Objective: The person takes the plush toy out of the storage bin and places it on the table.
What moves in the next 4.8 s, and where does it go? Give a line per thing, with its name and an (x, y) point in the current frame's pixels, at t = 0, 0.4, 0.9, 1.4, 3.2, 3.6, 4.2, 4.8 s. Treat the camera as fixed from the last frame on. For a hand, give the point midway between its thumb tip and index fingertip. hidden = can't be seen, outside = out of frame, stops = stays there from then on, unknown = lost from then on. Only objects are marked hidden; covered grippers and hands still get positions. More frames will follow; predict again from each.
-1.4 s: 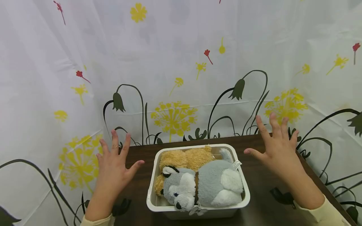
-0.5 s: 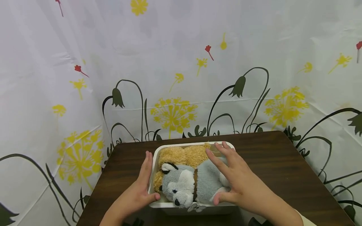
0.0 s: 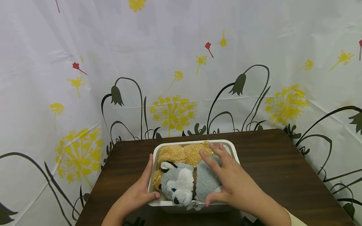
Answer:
grey and white plush husky: (198, 181) (199, 181) (200, 179) (200, 180) hidden hidden (293, 126) (281, 132)

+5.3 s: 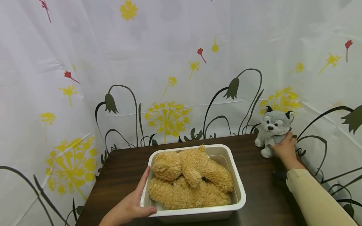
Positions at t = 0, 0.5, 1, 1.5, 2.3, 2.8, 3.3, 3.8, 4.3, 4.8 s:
larger golden teddy bear: (193, 165) (193, 165) (193, 165) (193, 165) (193, 165) (193, 165) (177, 169) (179, 169) (181, 169) (182, 165)
right hand: (268, 137) (268, 138) (278, 142) (266, 117) (177, 134) (165, 161) (175, 170) (181, 165) (182, 164) (179, 160)

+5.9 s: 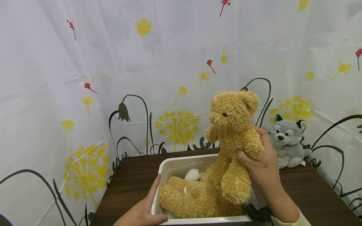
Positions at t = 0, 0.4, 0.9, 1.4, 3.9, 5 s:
larger golden teddy bear: (235, 144) (264, 140) (304, 136) (311, 153) (321, 175) (316, 172)
right hand: (234, 137) (262, 138) (296, 140) (312, 154) (315, 183) unknown

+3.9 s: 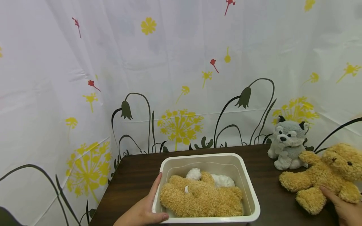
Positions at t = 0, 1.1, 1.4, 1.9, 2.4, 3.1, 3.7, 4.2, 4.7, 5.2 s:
smaller golden teddy bear: (201, 199) (201, 199) (201, 199) (201, 199) (201, 199) (201, 199) (199, 198) (199, 197) (198, 186) (197, 180)

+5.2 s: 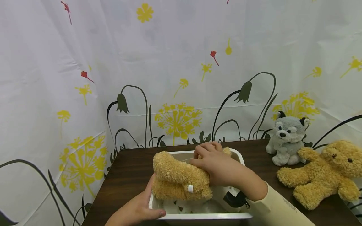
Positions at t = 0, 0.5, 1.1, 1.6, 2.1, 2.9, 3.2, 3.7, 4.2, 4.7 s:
smaller golden teddy bear: (195, 177) (194, 181) (210, 166) (229, 161) (231, 171) (232, 177) (232, 177) (253, 141) (262, 126) (247, 137)
white plastic storage bin: (201, 186) (201, 186) (203, 187) (202, 186) (202, 186) (202, 186) (202, 187) (201, 185) (194, 185) (189, 186)
left hand: (154, 186) (161, 184) (153, 186) (153, 186) (155, 187) (155, 186) (155, 186) (154, 185) (148, 186) (143, 185)
right hand: (189, 172) (193, 166) (214, 155) (225, 157) (231, 157) (228, 147) (225, 146) (260, 120) (268, 113) (250, 122)

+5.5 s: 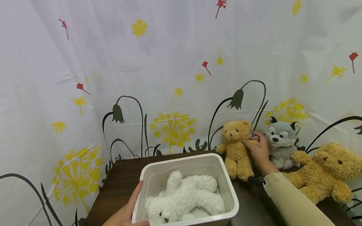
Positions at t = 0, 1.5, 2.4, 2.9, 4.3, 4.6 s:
right hand: (239, 136) (233, 145) (232, 135) (177, 137) (168, 198) (170, 198)

